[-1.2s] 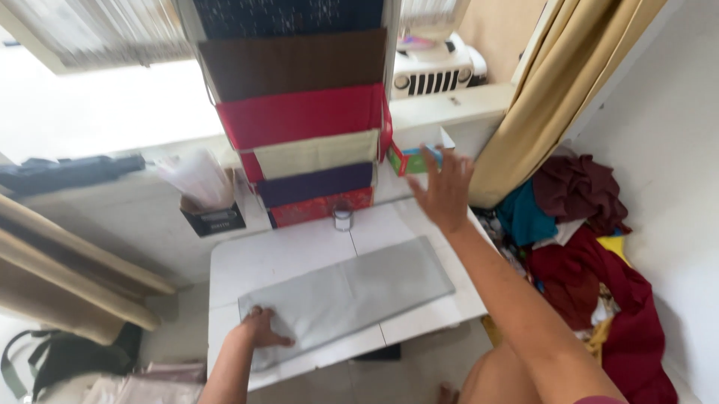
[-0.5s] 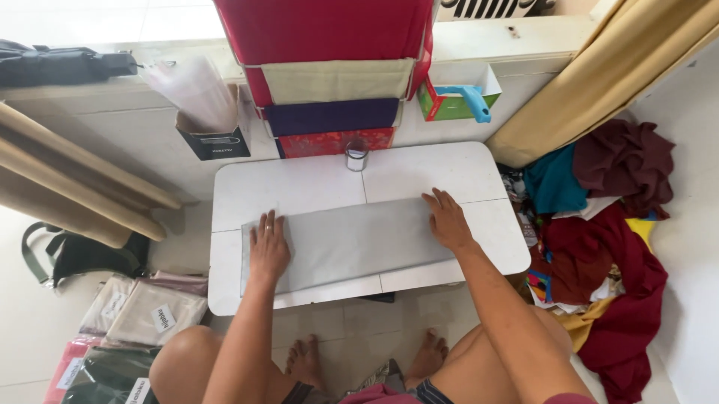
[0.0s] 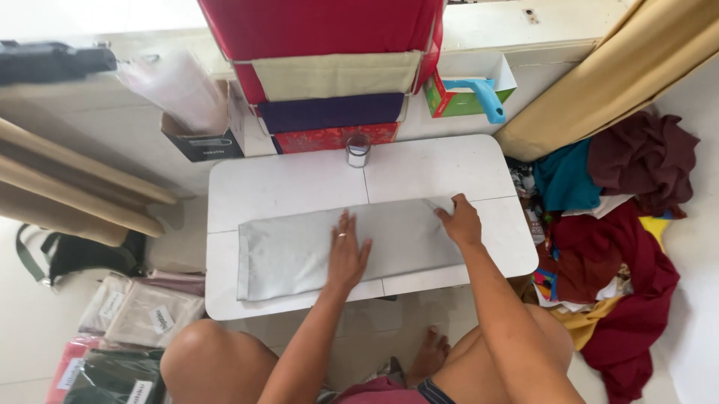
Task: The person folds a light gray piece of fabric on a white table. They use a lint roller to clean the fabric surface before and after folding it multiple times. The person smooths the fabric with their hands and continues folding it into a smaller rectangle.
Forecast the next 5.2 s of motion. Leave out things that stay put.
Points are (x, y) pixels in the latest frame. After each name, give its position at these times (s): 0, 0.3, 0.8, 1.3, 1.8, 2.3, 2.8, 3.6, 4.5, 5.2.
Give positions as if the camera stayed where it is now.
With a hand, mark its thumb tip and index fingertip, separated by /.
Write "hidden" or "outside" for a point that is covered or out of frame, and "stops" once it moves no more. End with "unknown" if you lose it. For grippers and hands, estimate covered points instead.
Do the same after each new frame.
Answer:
light gray fabric: (354, 247) (344, 247) (371, 247) (365, 249) (366, 245) (364, 248) (368, 246) (364, 248) stops
blue lint roller: (477, 92) (477, 92) (477, 92) (477, 92) (477, 92) (477, 92) (477, 92) (477, 92) (471, 80) (397, 214)
left hand: (368, 241)/(352, 216) (386, 224)/(362, 203) (403, 227)/(380, 205) (335, 218)/(363, 222) (326, 245)/(321, 241) (321, 266)/(297, 243) (321, 269)/(305, 240) (357, 275)/(342, 229) (344, 276)/(341, 247) (352, 288)/(335, 243)
right hand: (436, 213)/(452, 204) (444, 236)/(449, 230) (468, 217)/(475, 199) (384, 224)/(389, 200) (388, 245)/(392, 228) (380, 251)/(385, 232) (377, 276)/(379, 255) (366, 262)/(378, 221) (484, 112)/(494, 84) (407, 239)/(407, 221)

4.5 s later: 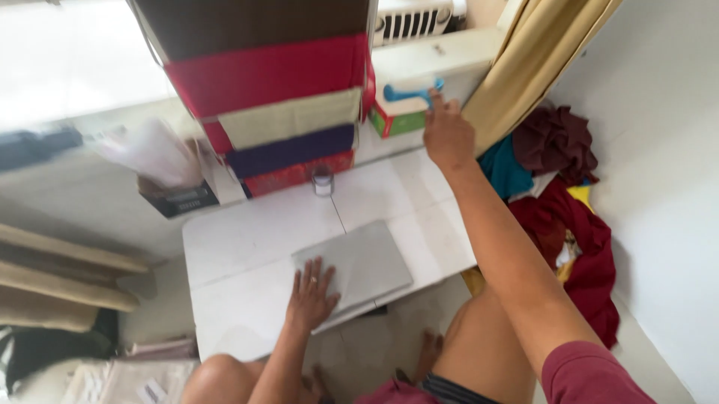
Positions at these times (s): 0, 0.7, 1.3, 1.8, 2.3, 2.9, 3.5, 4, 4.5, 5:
blue lint roller: (411, 94) (374, 224) (377, 227) (407, 271) (364, 276) (395, 269) (321, 299) (320, 301) (307, 311) (379, 255)
left hand: (337, 294)/(328, 267) (349, 302)/(322, 265) (347, 301)/(320, 264) (333, 302)/(316, 265) (322, 312)/(312, 273) (321, 315)/(311, 276) (295, 302)/(292, 275) (287, 299)/(282, 272) (288, 297)/(282, 272) (300, 305)/(293, 273)
right hand: (428, 118)/(430, 94) (389, 243)/(385, 227) (393, 244)/(389, 230) (420, 284)/(417, 270) (390, 277)/(373, 267) (422, 261)/(402, 257) (352, 293)/(329, 289) (342, 294)/(321, 290) (331, 301)/(311, 300) (402, 247)/(383, 244)

